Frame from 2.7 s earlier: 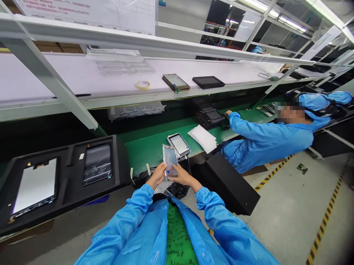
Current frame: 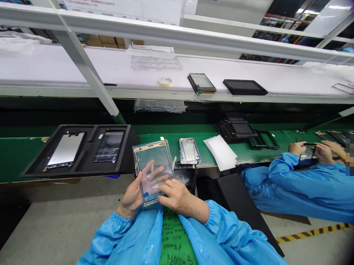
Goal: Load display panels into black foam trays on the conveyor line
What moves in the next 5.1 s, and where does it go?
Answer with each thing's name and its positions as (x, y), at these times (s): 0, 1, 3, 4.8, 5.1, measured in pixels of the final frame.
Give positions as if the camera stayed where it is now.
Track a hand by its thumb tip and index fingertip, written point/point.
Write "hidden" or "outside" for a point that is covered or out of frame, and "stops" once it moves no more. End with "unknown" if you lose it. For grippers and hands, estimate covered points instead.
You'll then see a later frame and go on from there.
clear touch panel with gold edges: (154, 172) (167, 183) (150, 189) (204, 80) (202, 80)
clear plastic sleeve: (154, 171) (197, 142) hidden hidden hidden
left hand: (142, 170)/(152, 161) (162, 188)/(167, 177) (149, 184)/(150, 186) (170, 171)/(168, 171) (171, 170)/(171, 170)
right hand: (157, 196)/(161, 198) (203, 153)/(201, 151) (182, 172)/(183, 171) (214, 76)/(212, 76) (203, 120)/(200, 115)

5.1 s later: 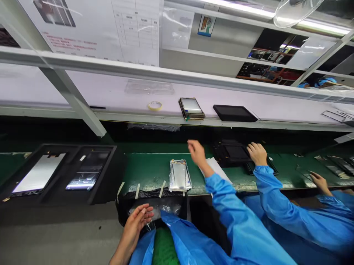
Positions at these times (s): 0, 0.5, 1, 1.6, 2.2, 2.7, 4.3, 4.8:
clear touch panel with gold edges: (179, 174) (180, 172) (157, 202) (150, 221) (145, 231) (142, 230) (125, 231) (133, 229)
clear plastic sleeve: (179, 174) (180, 172) (157, 202) (152, 215) (147, 223) (145, 221) hidden hidden
left hand: (147, 207)/(149, 205) (146, 207)/(148, 206) (150, 197)/(159, 197) (139, 235)/(150, 210) (132, 243)/(143, 221) (130, 243)/(141, 228) (126, 233)/(126, 235) unknown
right hand: (190, 145)/(187, 140) (180, 185)/(174, 178) (148, 238)/(148, 217) (159, 206)/(160, 208) (164, 203)/(164, 203) (164, 204)/(162, 205) (162, 200)/(163, 200) unknown

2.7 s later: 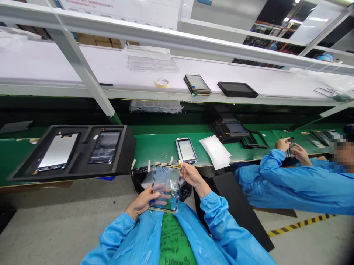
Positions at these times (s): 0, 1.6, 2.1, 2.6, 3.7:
clear touch panel with gold edges: (165, 188) (151, 188) (156, 186) (160, 185) (202, 76)
left hand: (159, 194)/(164, 185) (150, 192)/(149, 195) unknown
right hand: (184, 164)/(181, 167) (172, 172)/(173, 172) unknown

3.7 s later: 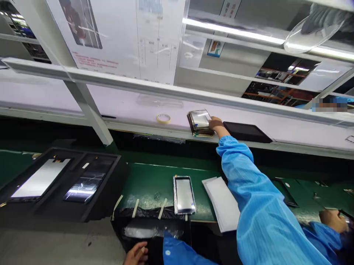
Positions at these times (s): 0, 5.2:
left hand: (148, 240)/(148, 242) outside
right hand: (209, 116)/(212, 122) outside

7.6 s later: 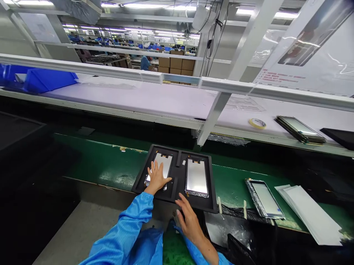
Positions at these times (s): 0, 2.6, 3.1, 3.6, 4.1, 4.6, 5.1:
glossy black display panel: hidden (83, 149) (175, 177) (192, 174) (189, 170) (189, 170) hidden
right hand: (178, 211)/(173, 202) (92, 149)/(98, 146) (184, 181)/(191, 176) (202, 176)/(205, 172) (182, 179)/(196, 171) (183, 176)/(196, 171) (115, 167)/(125, 159)

